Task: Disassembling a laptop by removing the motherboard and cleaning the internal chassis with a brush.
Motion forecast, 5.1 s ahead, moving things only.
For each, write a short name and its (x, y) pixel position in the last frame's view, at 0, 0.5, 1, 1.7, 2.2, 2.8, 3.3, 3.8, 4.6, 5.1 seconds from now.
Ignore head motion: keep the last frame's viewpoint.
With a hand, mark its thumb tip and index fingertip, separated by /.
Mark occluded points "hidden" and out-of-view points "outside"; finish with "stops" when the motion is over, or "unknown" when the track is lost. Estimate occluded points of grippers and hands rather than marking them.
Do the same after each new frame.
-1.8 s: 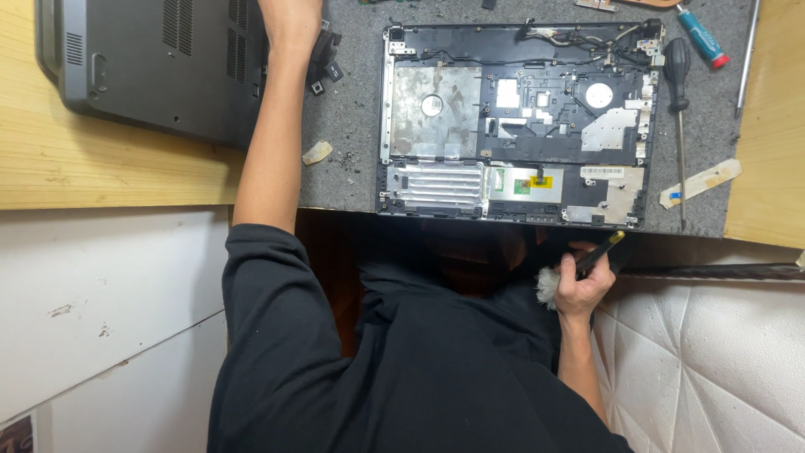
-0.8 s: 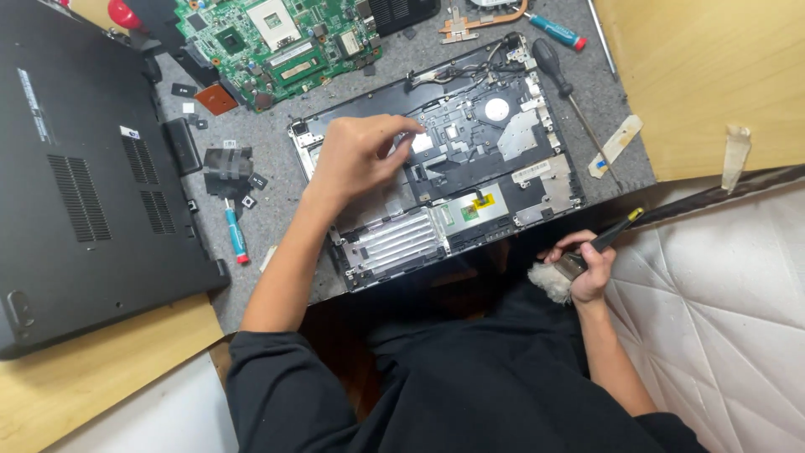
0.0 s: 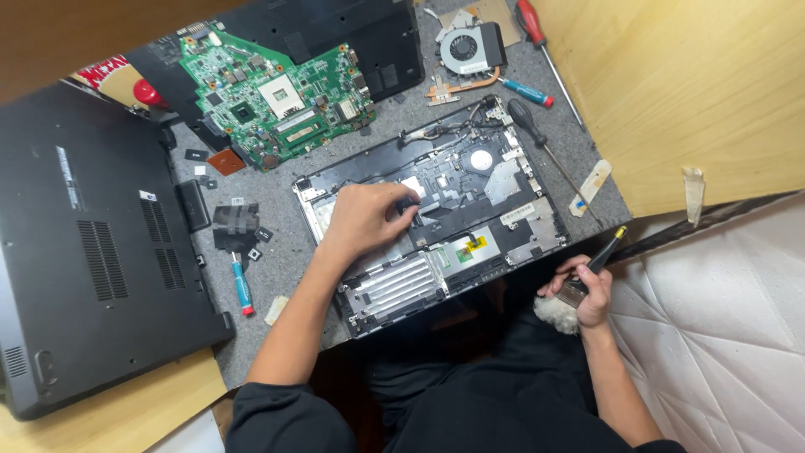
black-handled brush with white bristles and yellow tip: (586, 276) (579, 287) (605, 317) (619, 335) (608, 343) (586, 321) (595, 320) (530, 330) (503, 334) (563, 179)
left hand: (417, 208)/(418, 199) (413, 214)/(409, 205) (410, 220)/(409, 222) (399, 221)/(415, 214) (400, 221)/(424, 212) (402, 221)/(426, 210) (403, 215)/(426, 205) (405, 217)/(428, 207) (414, 221)/(418, 215) (421, 221)/(416, 224)
right hand: (579, 265)/(557, 269) (568, 279)/(556, 283) (599, 303)/(585, 307) (607, 316)/(595, 324) (606, 321)/(593, 326) (583, 307)/(581, 308) (602, 311)/(580, 319) (516, 328)/(511, 329) (495, 335)/(497, 334) (550, 183)/(545, 169)

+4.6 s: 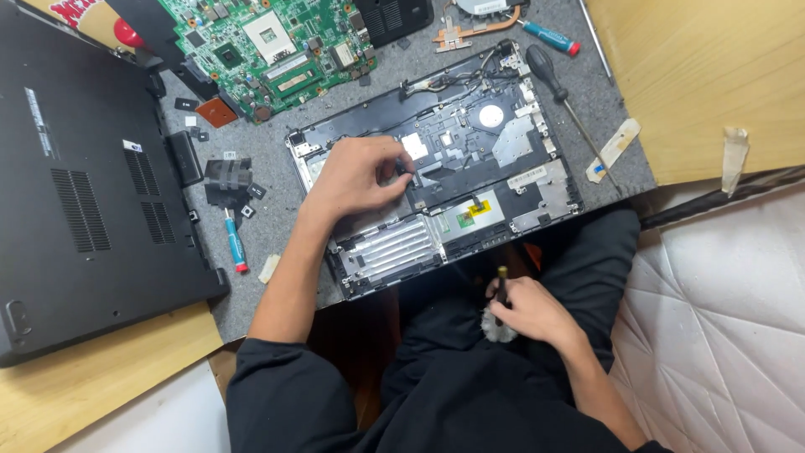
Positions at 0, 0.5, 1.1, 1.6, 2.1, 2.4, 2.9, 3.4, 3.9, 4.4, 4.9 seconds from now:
black-handled brush with white bristles and yellow tip: (501, 302) (573, 134) (546, 159) (512, 198) (542, 169) (560, 153) (570, 225) (587, 224) (544, 161) (523, 195) (545, 226)
left hand: (408, 179)/(413, 172) (415, 179)/(410, 182) (407, 177)/(407, 181) (403, 177)/(409, 180) (420, 185)/(422, 170) (435, 200)/(430, 153) (430, 185)/(432, 150) (417, 172)/(430, 155) (420, 175)/(427, 159) stops
right hand: (491, 302)/(495, 302) (558, 139)/(553, 123) (524, 172)/(511, 155) (511, 188)/(498, 168) unknown

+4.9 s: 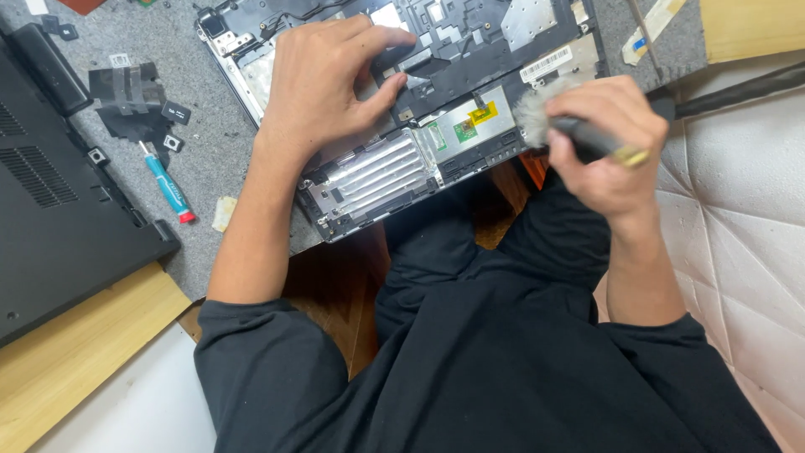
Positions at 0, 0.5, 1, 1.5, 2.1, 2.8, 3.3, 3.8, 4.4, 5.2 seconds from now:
black-handled brush with white bristles and yellow tip: (575, 131) (620, 99) (621, 131) (651, 86) (652, 75) stops
left hand: (400, 68)/(410, 45) (401, 66)/(413, 44) (398, 65)/(413, 44) (398, 66)/(411, 44) (396, 65)/(410, 46) (394, 66)/(410, 46) (385, 67)/(410, 46) (364, 77)/(407, 52) (380, 71)/(398, 57) (386, 73)/(408, 45)
right hand: (556, 115)/(554, 107) (599, 88)/(605, 77) (595, 115)/(590, 113) (599, 91)/(614, 68) (603, 89)/(625, 61) (603, 91)/(618, 65) (603, 91)/(616, 69) (602, 93)/(616, 69) (601, 92)/(615, 72) (602, 93)/(627, 63)

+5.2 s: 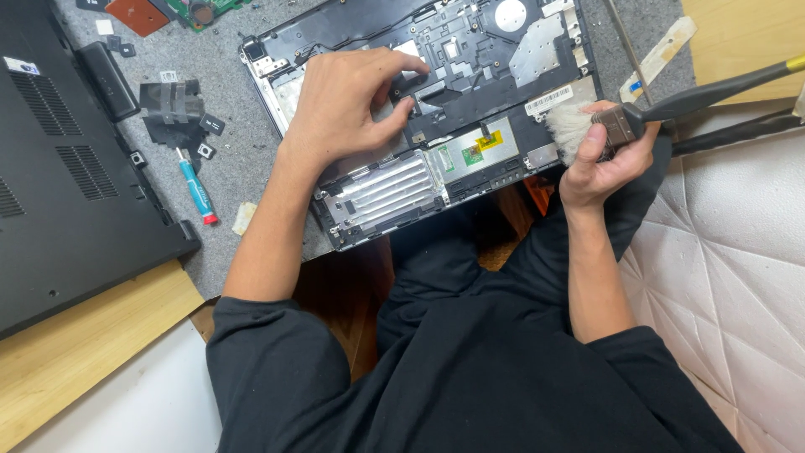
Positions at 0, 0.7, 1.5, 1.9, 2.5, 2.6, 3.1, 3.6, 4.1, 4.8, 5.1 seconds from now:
black-handled brush with white bristles and yellow tip: (643, 116) (644, 116) (603, 113) (561, 170) (609, 129) (602, 132) (638, 118) (585, 121) (611, 119) (578, 133) (608, 112)
left hand: (404, 100)/(426, 76) (433, 139)/(442, 41) (401, 110)/(430, 35) (398, 111)/(432, 45) (402, 113)/(432, 46) (403, 113)/(432, 48) (402, 107)/(428, 54) (402, 105)/(426, 55) (395, 101)/(423, 55) (389, 97)/(391, 96) (385, 96)/(391, 99)
right hand: (600, 127)/(624, 102) (599, 127)/(620, 103) (568, 110)/(578, 104) (550, 148)/(553, 140) (582, 126)/(584, 116) (575, 124)/(582, 118) (591, 108)/(605, 103) (548, 137)/(558, 123) (573, 124)/(586, 111) (555, 134)/(568, 120) (569, 118)/(596, 106)

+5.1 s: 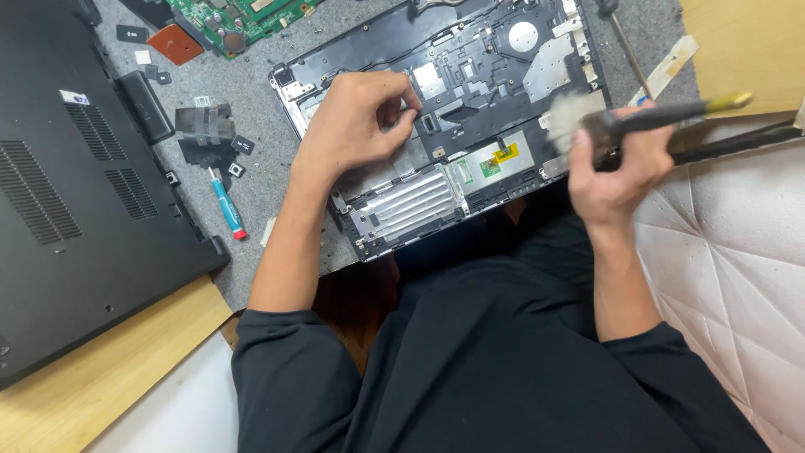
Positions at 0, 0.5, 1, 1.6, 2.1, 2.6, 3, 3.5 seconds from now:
black-handled brush with white bristles and yellow tip: (619, 125) (632, 118) (571, 140) (574, 139) (578, 141) (579, 140) (587, 146) (637, 124)
right hand: (582, 131)/(606, 119) (595, 120)/(610, 116) (556, 134)/(569, 142) (552, 138)/(563, 144) (552, 137)/(564, 141) (552, 136)/(564, 142) (561, 138)/(578, 128) (595, 131)/(602, 118)

